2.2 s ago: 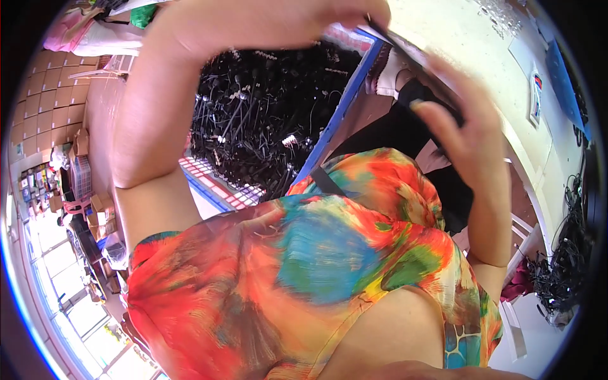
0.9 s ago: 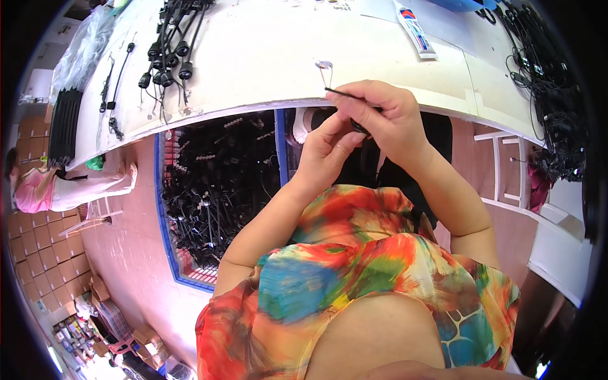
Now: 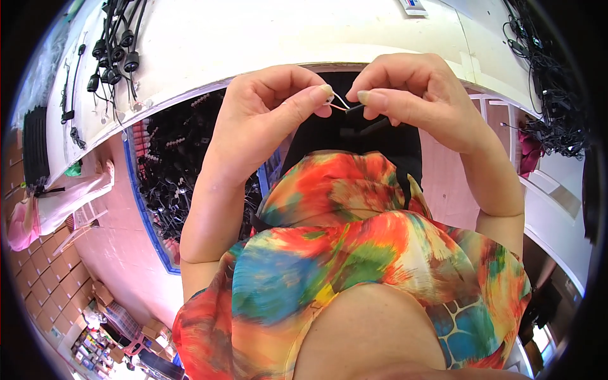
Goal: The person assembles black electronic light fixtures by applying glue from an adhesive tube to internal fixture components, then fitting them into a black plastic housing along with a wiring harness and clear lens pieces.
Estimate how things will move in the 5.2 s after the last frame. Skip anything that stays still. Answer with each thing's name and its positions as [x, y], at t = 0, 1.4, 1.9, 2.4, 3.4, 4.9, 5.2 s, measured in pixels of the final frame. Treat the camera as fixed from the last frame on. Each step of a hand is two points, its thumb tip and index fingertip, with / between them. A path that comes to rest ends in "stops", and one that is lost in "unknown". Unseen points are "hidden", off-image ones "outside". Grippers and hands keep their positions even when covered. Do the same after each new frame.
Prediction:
black light fixture with stem and wired LED: [359, 112] [339, 71] [348, 67] [360, 72] [322, 82] [205, 108] [273, 98]
white adhesive tube: [411, 5] [411, 5] [411, 5] [411, 5] [411, 5] [394, 0] [337, 109]
left hand: [327, 93]/[327, 96] [308, 70]/[317, 66] [325, 77]/[329, 77] [336, 85]/[337, 89] [312, 88]/[318, 89] [270, 112]/[241, 98] [310, 103]/[301, 85]
right hand: [371, 100]/[362, 101] [350, 80]/[341, 63] [352, 80]/[349, 68] [358, 79]/[352, 67] [346, 83]/[334, 75] outside [315, 81]/[326, 80]

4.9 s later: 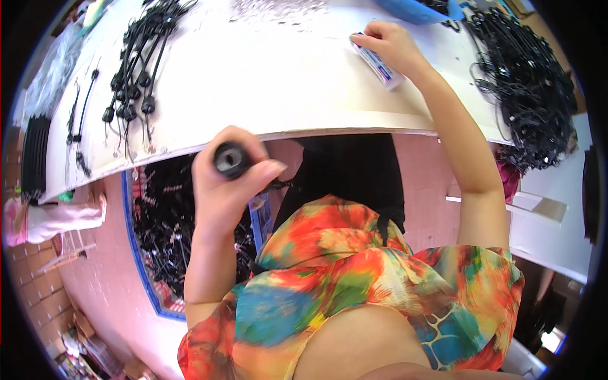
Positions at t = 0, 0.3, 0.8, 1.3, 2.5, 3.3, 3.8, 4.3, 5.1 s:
black light fixture with stem and wired LED: [231, 160] [277, 155] [273, 168] [274, 172] [275, 181] [277, 184] [271, 180] [264, 163] [258, 149]
white adhesive tube: [376, 63] [325, 163] [310, 167] [309, 170] [342, 195] [308, 206] [301, 212] [319, 198] [341, 47]
left hand: [283, 168]/[259, 155] [308, 160]/[300, 145] [305, 168]/[300, 158] [306, 172]/[302, 161] [298, 188]/[280, 184] [293, 192]/[281, 183] [295, 186]/[279, 177] [292, 171]/[273, 167] [275, 169]/[278, 119]
right hand: [356, 41]/[368, 46] [313, 142]/[321, 141] [301, 161]/[313, 156] [304, 168]/[316, 162] [334, 169]/[325, 186] [304, 175]/[302, 200] [293, 184]/[299, 206] [311, 166]/[314, 187] [337, 192]/[328, 178]

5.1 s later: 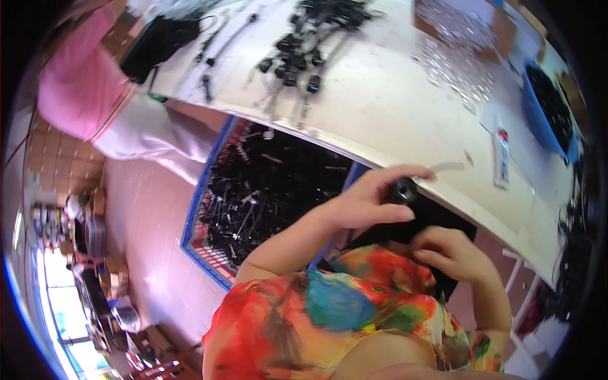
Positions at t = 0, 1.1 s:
right hand: [425, 253]/[423, 237] [361, 224]/[371, 229]

